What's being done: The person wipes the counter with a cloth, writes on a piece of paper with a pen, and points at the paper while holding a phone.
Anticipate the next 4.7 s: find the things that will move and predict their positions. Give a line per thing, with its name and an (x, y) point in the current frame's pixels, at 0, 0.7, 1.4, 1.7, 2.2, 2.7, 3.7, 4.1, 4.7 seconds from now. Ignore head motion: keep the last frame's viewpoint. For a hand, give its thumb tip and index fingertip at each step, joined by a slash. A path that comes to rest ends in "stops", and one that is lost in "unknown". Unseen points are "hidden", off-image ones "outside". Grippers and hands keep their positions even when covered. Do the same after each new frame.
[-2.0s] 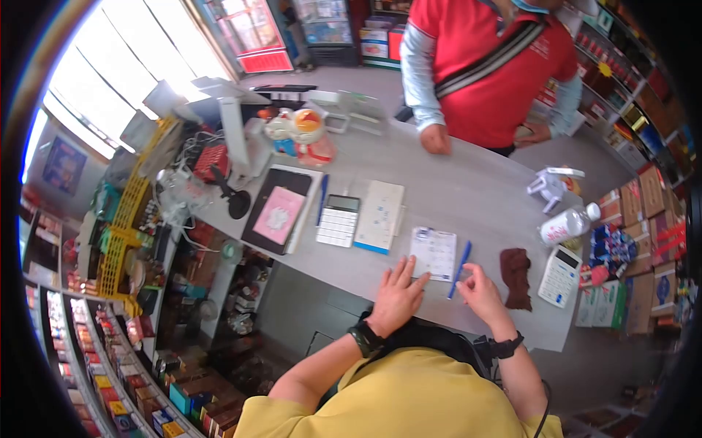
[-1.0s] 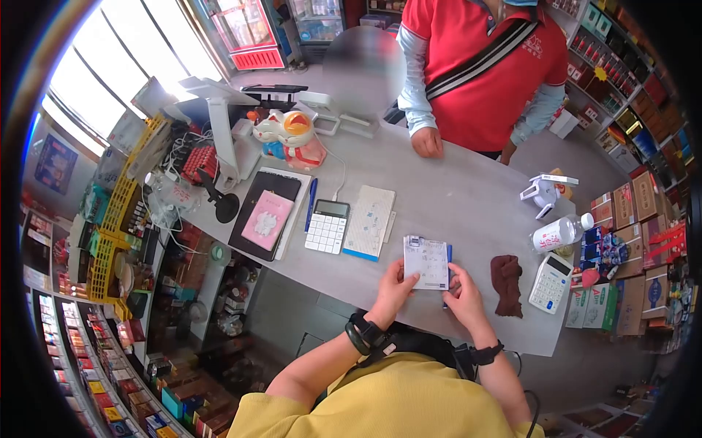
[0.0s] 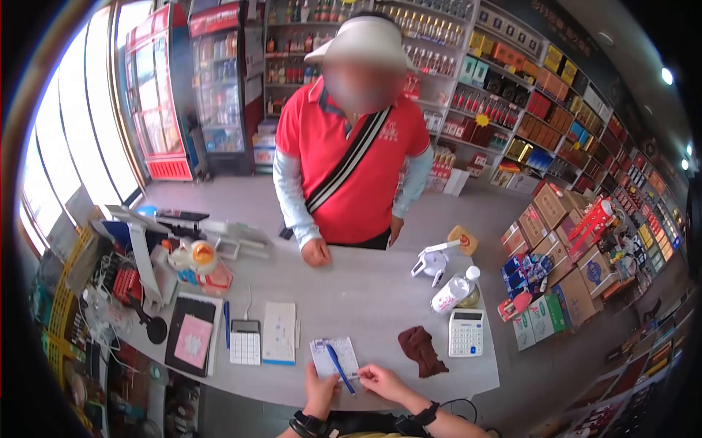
small white printed paper pad: (335, 358) (334, 359) (336, 358) (337, 359) (326, 358) (297, 364) (189, 335) (181, 331) (190, 339)
blue pen: (340, 368) (339, 367) (339, 366) (342, 367) (340, 368) (290, 371) (178, 334) (159, 324) (169, 337)
left hand: (337, 374)/(321, 361) (328, 369)/(321, 361) (327, 370)/(320, 359) (329, 371)/(322, 359) (321, 375)/(309, 362) (295, 383)/(282, 369) (180, 346)/(168, 336) (162, 334)/(157, 327) (173, 349)/(167, 341)
right hand: (360, 380)/(358, 374) (353, 388)/(356, 384) (349, 391)/(351, 385) (351, 392)/(352, 386) (354, 394)/(354, 388) (311, 404)/(311, 400) unknown

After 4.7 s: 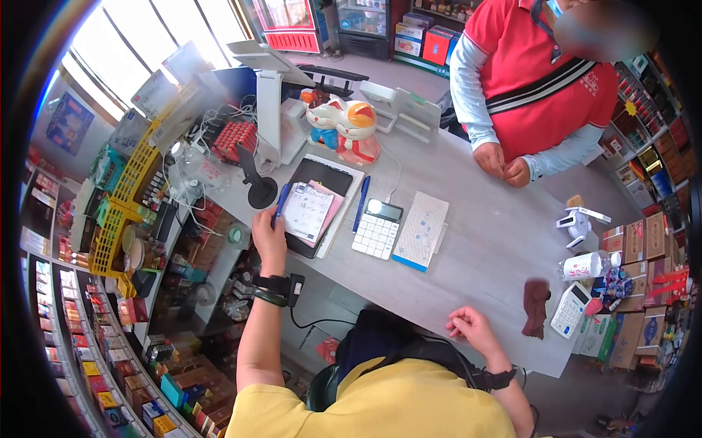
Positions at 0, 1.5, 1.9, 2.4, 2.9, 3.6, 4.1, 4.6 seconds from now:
brown cloth: (535, 307) (535, 307) (535, 307) (535, 307) (535, 306) (510, 317) (509, 336) (517, 341)
left hand: (280, 218)/(276, 208) (270, 209)/(271, 201) (410, 283)/(403, 283) (456, 318)/(442, 319) (454, 319)/(440, 321) (450, 294)/(437, 302) (452, 292)/(441, 298) (459, 295)/(450, 303)
right hand: (454, 320)/(451, 319) (457, 315)/(453, 316) (459, 313)/(453, 316) (505, 336)/(496, 342) (533, 333)/(552, 317) (505, 341)/(511, 324) (512, 357)/(510, 349) (516, 362)/(514, 352)

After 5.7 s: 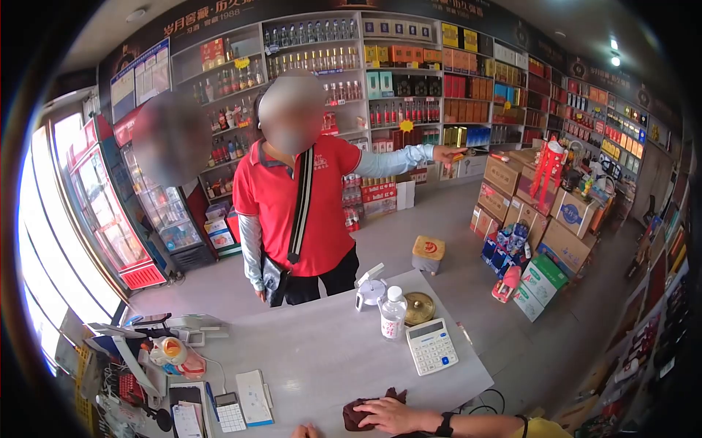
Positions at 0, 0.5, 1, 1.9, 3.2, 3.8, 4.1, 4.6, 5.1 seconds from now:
brown cloth: (370, 412) (367, 411) (365, 410) (364, 408) (424, 412) (347, 426) (346, 428) (352, 429) (352, 430)

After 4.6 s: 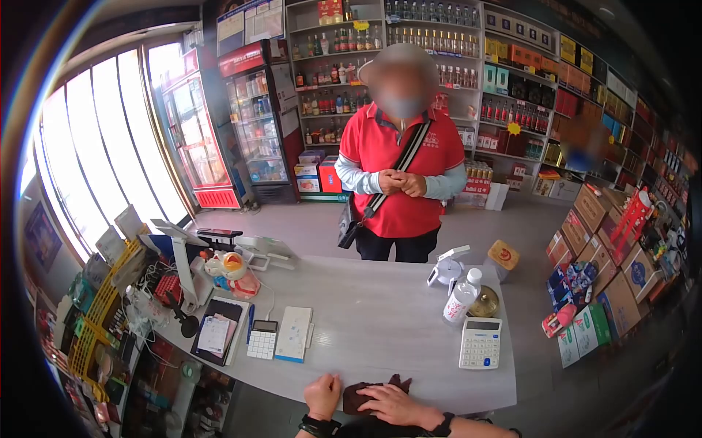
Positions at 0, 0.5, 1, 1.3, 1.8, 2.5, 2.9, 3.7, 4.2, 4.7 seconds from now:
right hand: (375, 413)/(361, 407) (375, 413)/(360, 408) (374, 414)/(361, 407) (374, 413)/(361, 408) (374, 412)/(360, 407) (371, 410)/(360, 406) (371, 407)/(358, 404) (367, 401)/(354, 396) stops

